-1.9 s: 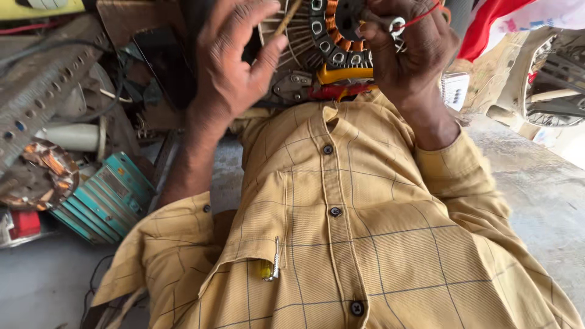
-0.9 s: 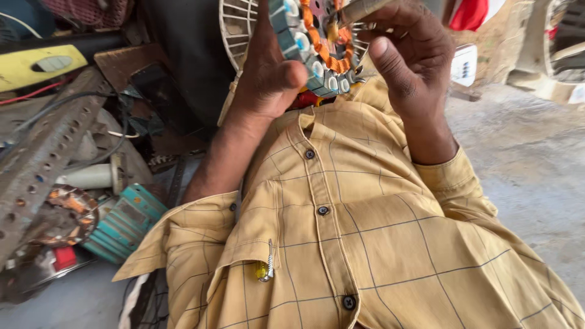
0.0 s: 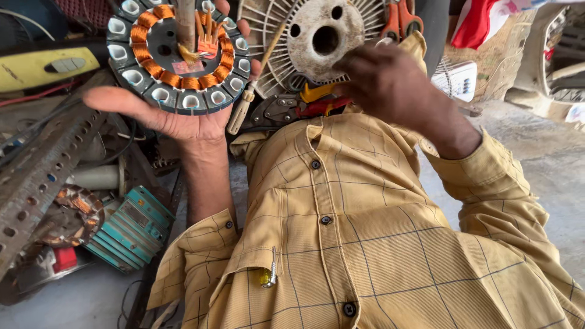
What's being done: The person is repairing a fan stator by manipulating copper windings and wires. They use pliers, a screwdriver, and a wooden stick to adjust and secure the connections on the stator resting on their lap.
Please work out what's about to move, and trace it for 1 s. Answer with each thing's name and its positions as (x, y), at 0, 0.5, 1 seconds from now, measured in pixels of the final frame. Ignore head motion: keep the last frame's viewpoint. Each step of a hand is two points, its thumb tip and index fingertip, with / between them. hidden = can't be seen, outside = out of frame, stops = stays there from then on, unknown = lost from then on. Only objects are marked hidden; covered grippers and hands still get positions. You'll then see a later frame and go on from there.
fan stator with copper windings: (180, 50) (172, 61) hidden
yellow and red handled pliers: (324, 99) (324, 99) (295, 108)
left hand: (93, 102)/(169, 8) (115, 88)/(154, 52) unknown

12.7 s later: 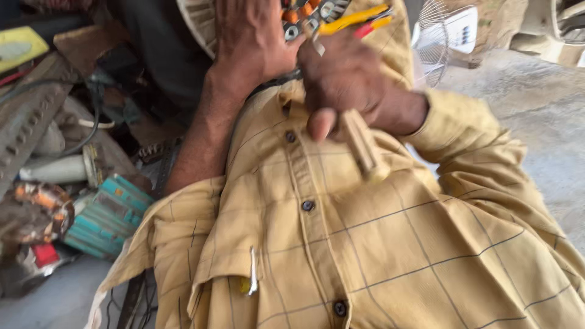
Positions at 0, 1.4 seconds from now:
fan stator with copper windings: (302, 13) (312, 2)
screwdriver with cream handle: (348, 119) (267, 100)
left hand: (306, 37)/outside outside/(275, 0)
right hand: (317, 136)/(326, 105) (283, 108)/(274, 90)

